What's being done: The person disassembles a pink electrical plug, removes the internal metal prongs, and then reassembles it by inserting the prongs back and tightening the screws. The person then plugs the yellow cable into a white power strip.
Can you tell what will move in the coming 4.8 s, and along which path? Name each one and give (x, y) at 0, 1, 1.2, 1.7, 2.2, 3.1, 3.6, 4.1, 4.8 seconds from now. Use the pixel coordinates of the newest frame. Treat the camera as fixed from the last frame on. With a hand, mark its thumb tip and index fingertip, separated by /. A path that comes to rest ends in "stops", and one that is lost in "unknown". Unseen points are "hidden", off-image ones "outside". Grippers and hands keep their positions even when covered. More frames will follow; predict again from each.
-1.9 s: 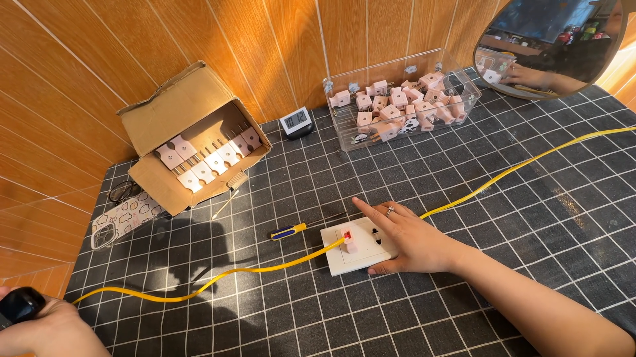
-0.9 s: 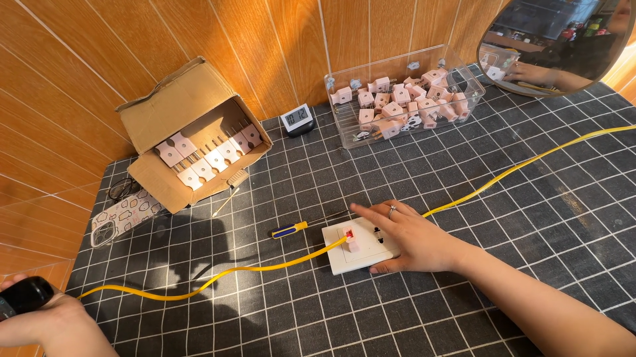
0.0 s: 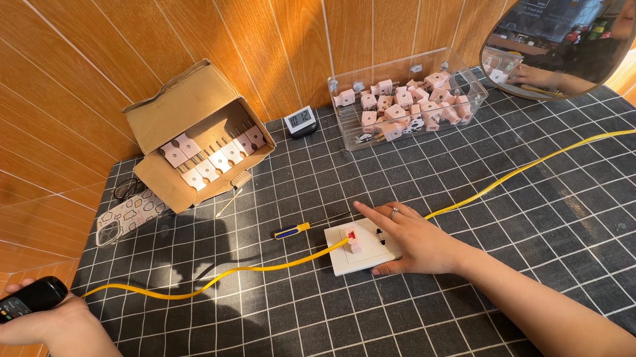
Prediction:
left hand: outside/(6, 296) outside/(7, 295) outside/(10, 294) outside/(8, 294) outside/(9, 291) outside/(5, 294) (8, 307)/(7, 291) (9, 312)/(17, 288) outside/(14, 294)
right hand: (374, 275)/(357, 204) (375, 276)/(356, 207) (374, 276)/(354, 220) (374, 275)/(353, 221) (374, 276)/(354, 220) (372, 276)/(352, 220) (373, 274)/(354, 209) (373, 274)/(353, 219) (371, 274)/(355, 205)

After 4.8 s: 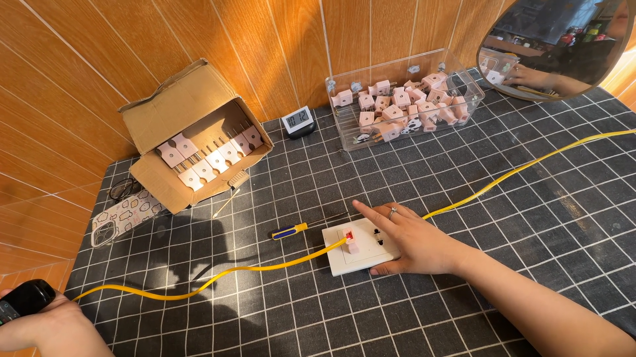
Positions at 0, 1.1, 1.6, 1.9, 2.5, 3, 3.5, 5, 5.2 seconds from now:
left hand: outside/(8, 298) outside outside outside outside outside outside outside outside
right hand: (372, 276)/(355, 206) (372, 274)/(351, 221) (371, 274)/(351, 221) (370, 275)/(351, 215) (371, 274)/(351, 213) (370, 274)/(352, 215) (371, 274)/(351, 219) (371, 275)/(351, 212) (371, 275)/(352, 209)

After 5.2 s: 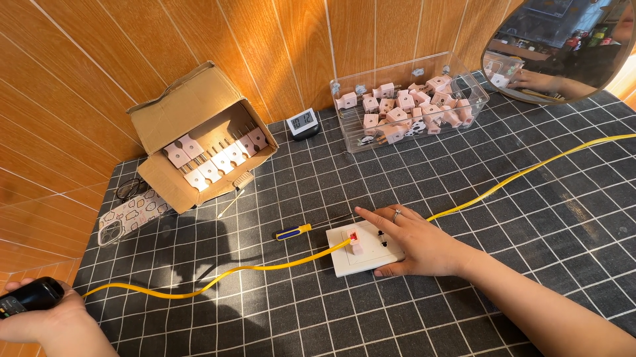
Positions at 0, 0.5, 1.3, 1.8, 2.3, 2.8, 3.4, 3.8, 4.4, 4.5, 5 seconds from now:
left hand: outside/(7, 291) outside/(5, 293) outside/(8, 290) outside/(13, 292) outside/(9, 292) outside/(5, 296) outside/(6, 292) outside/(6, 292) outside stops

